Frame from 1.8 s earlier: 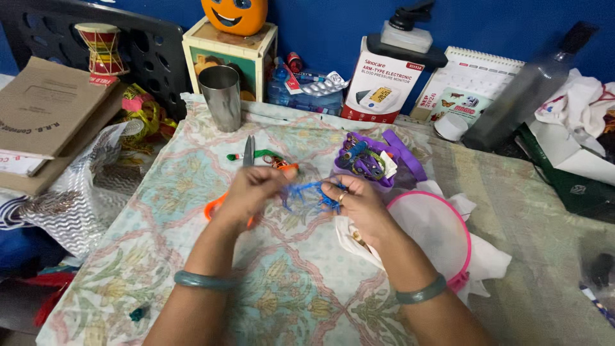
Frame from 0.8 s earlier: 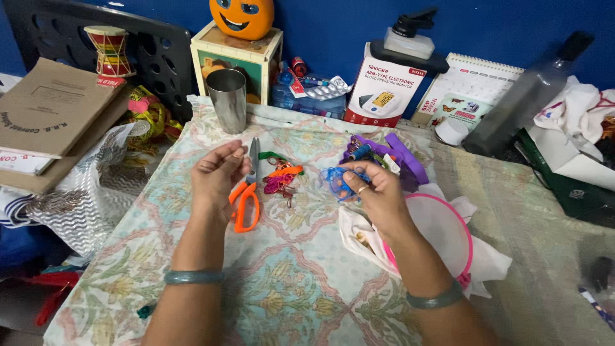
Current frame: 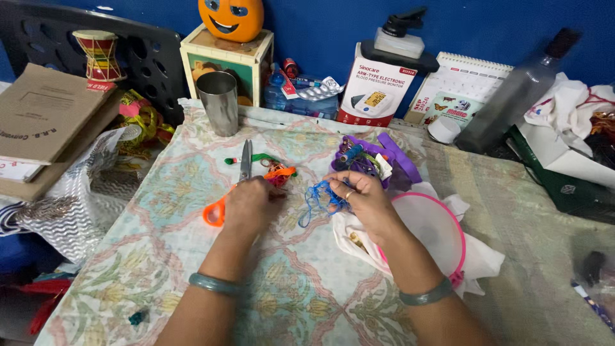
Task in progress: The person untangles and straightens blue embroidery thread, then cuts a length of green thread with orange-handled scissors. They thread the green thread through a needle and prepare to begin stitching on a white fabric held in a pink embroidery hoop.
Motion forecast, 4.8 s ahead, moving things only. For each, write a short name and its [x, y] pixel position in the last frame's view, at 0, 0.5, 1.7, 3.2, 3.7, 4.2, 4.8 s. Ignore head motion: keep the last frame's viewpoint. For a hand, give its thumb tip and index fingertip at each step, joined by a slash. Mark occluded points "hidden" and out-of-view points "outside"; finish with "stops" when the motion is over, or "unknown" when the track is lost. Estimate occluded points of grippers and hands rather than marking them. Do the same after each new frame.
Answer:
blue embroidery thread: [324, 197] [327, 200] [323, 198] [389, 170] [387, 175] [361, 177] [457, 163]
left hand: [285, 199]/[273, 195] [314, 196]/[316, 196] [302, 191]/[303, 190] [163, 141]/[168, 149] [220, 153]/[217, 163] [328, 247]/[316, 224] [232, 161]/[226, 164]
right hand: [333, 182]/[326, 182] [337, 179]/[325, 183] [328, 182]/[326, 188] [399, 153]/[393, 156] [398, 151]/[392, 153] [379, 158]/[369, 161] [477, 133]/[464, 138]

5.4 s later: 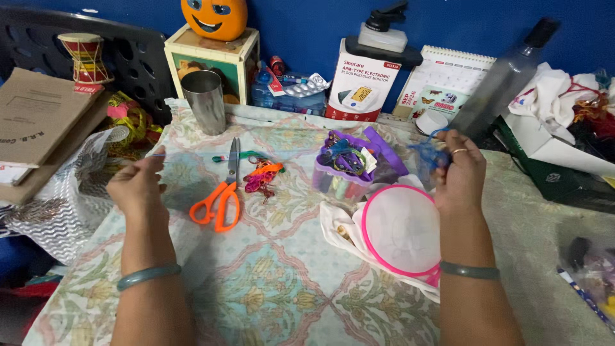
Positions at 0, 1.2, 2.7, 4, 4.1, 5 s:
blue embroidery thread: [431, 155] [310, 194] [332, 162] [328, 179] stops
left hand: [160, 151]/[158, 160] [313, 201]/[308, 198] [250, 163]/[253, 168] [320, 197]/[315, 182] [317, 187]/[317, 184] [300, 170]/[305, 165]
right hand: [452, 130]/[442, 138] [321, 188]/[315, 184] [369, 152]/[365, 151] [345, 162]/[339, 156] [351, 159]/[345, 152] [352, 166]/[350, 162]

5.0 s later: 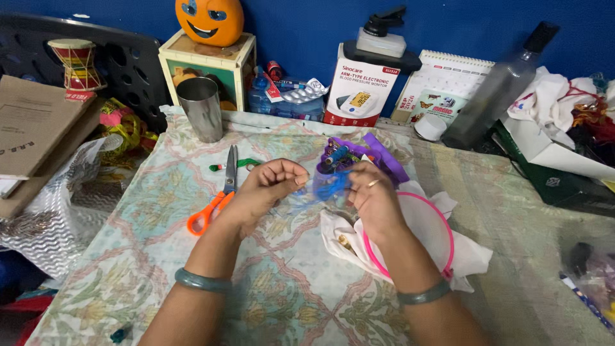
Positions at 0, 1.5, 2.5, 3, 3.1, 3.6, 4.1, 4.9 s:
blue embroidery thread: [332, 186] [437, 156] [394, 209] [391, 217] [404, 207] [409, 212] [356, 219] [332, 161]
left hand: [301, 181]/[307, 175] [114, 129]/[112, 126] [174, 135]/[167, 110] [174, 133]/[168, 103] [138, 126]/[127, 104] [198, 152]/[184, 151] [321, 207]/[326, 197] [256, 156]/[263, 161]
right hand: [354, 175]/[352, 171] [457, 141]/[448, 153] [396, 164]/[403, 156] [278, 210]/[270, 204] [321, 200]/[309, 186] [387, 186]/[387, 190] [327, 190]/[328, 198] [383, 154]/[382, 156]

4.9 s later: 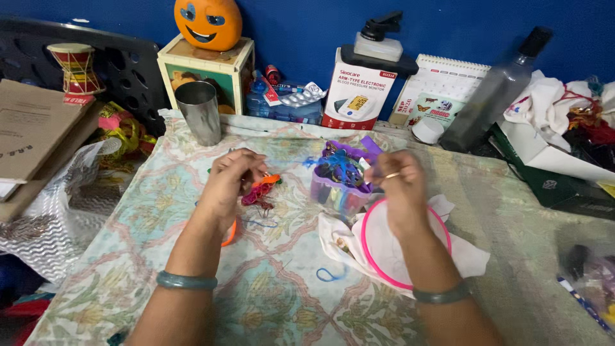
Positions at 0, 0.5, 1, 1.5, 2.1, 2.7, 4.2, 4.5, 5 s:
blue embroidery thread: [332, 165] [413, 152] [389, 209] [358, 232] [385, 199] [410, 198] [269, 164] [260, 206] [365, 116]
left hand: [256, 160]/[262, 165] [162, 143]/[168, 149] [132, 139]/[146, 147] [163, 131]/[175, 136] [50, 128]/[67, 141] [60, 141]/[75, 147] [238, 144]/[246, 162] [283, 170]/[285, 178] [207, 213]/[219, 219]
right hand: [382, 158]/[381, 160] [500, 145]/[492, 150] [429, 147]/[425, 159] [358, 254]/[353, 223] [373, 196]/[373, 194] [406, 189]/[404, 185] [366, 170]/[368, 168] [276, 190]/[270, 163] [355, 115]/[350, 127]

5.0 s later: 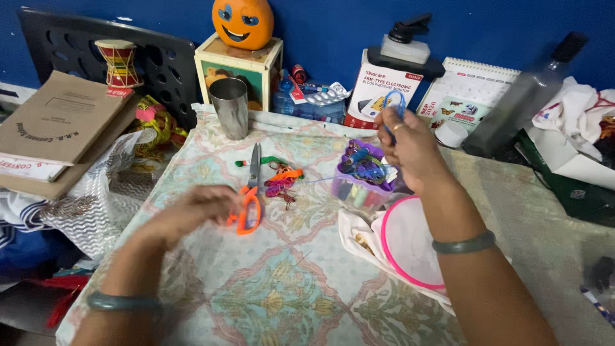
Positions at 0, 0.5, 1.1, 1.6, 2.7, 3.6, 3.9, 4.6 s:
blue embroidery thread: [392, 113] [310, 197] [328, 162] [319, 132] [282, 146] [305, 149] [313, 151] [313, 151]
green thread skein: [268, 160] [268, 160] [268, 160] [268, 160] [268, 160] [286, 159] [281, 182] [304, 166]
bunch of orange, pink and brown threads: [282, 182] [282, 182] [282, 182] [282, 182] [279, 186] [261, 173] [253, 160] [249, 160]
left hand: [239, 198]/[248, 206] [282, 128]/[289, 130] [279, 173]/[283, 176] [272, 150]/[275, 150] [279, 195]/[290, 190] [258, 179]/[262, 177] [253, 165]/[257, 162] [259, 160]/[261, 150]
right hand: [383, 112]/[376, 124] [298, 154]/[294, 160] [313, 163]/[313, 149] [303, 109]/[309, 123] [291, 156]/[291, 154] [295, 156]/[294, 156] [293, 166]/[287, 161] [315, 163]/[311, 168]

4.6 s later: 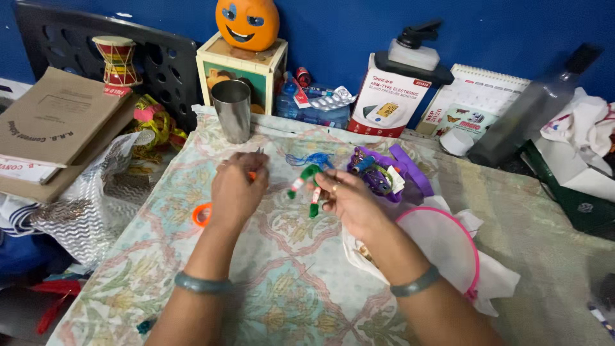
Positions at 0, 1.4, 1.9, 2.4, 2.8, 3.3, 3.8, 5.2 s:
green thread skein: [308, 179] [332, 189] [351, 180] [367, 172] [388, 166] [448, 153] [415, 176] [474, 162]
bunch of orange, pink and brown threads: [252, 175] [272, 180] stops
left hand: [262, 171]/[263, 160] [311, 199]/[315, 195] [265, 169]/[271, 175] [250, 166]/[257, 170] [253, 166]/[259, 170] [193, 155]/[197, 156] [313, 209]/[307, 176] [221, 158]/[209, 145]
right hand: [321, 176]/[316, 181] [328, 192]/[341, 185] [343, 186]/[364, 165] [395, 163]/[377, 164] [417, 153]/[422, 148] [495, 143]/[487, 143] [450, 140]/[447, 142] [519, 140]/[515, 138]

